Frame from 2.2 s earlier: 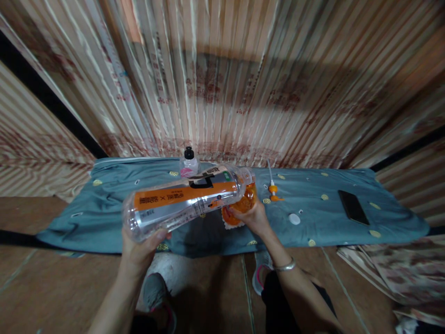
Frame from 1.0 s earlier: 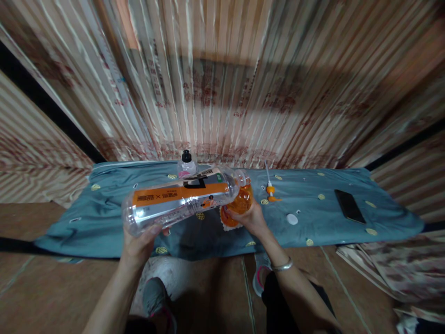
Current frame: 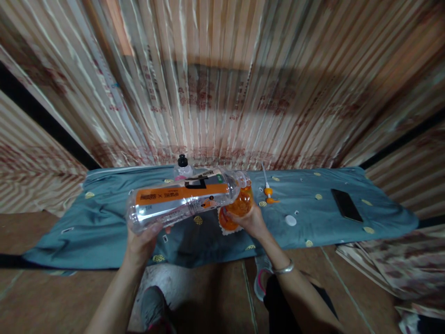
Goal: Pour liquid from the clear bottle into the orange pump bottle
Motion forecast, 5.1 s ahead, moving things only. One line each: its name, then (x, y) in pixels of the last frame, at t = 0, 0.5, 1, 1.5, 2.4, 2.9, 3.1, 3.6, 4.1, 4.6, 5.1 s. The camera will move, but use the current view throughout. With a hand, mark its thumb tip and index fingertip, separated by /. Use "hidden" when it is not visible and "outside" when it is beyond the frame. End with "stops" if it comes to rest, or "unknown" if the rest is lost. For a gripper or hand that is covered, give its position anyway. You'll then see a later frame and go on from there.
clear bottle with orange and silver label: (184, 199) (179, 203) (177, 205) (175, 205) (175, 208) (176, 201) (177, 198) (177, 202) (174, 206) (176, 206) (179, 210)
left hand: (164, 219)/(159, 194) (156, 225)/(148, 198) (150, 231)/(145, 200) (151, 233)/(148, 205) (151, 235)/(139, 203) (151, 226)/(148, 196) (149, 222)/(151, 206) (154, 224)/(151, 192) (146, 232)/(148, 215) (155, 231)/(143, 194) (152, 234)/(141, 201)

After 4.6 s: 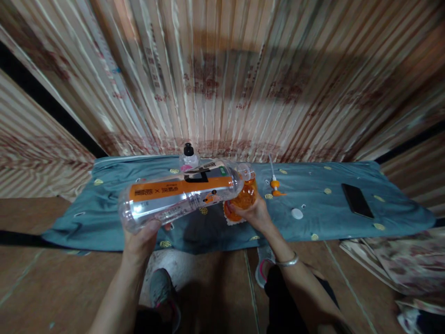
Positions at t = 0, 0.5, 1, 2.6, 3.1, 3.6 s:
clear bottle with orange and silver label: (182, 194) (185, 198) (189, 198) stops
left hand: (162, 218)/(149, 182) (159, 221)/(147, 189) (162, 220)/(147, 188) (165, 223)/(148, 190) stops

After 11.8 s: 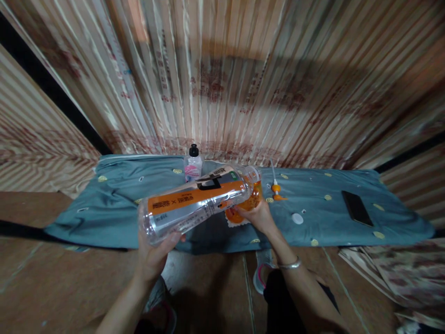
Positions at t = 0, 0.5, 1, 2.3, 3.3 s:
left hand: (180, 228)/(164, 194) (179, 227)/(172, 214) (177, 223)/(172, 212) (176, 222)/(158, 187) unknown

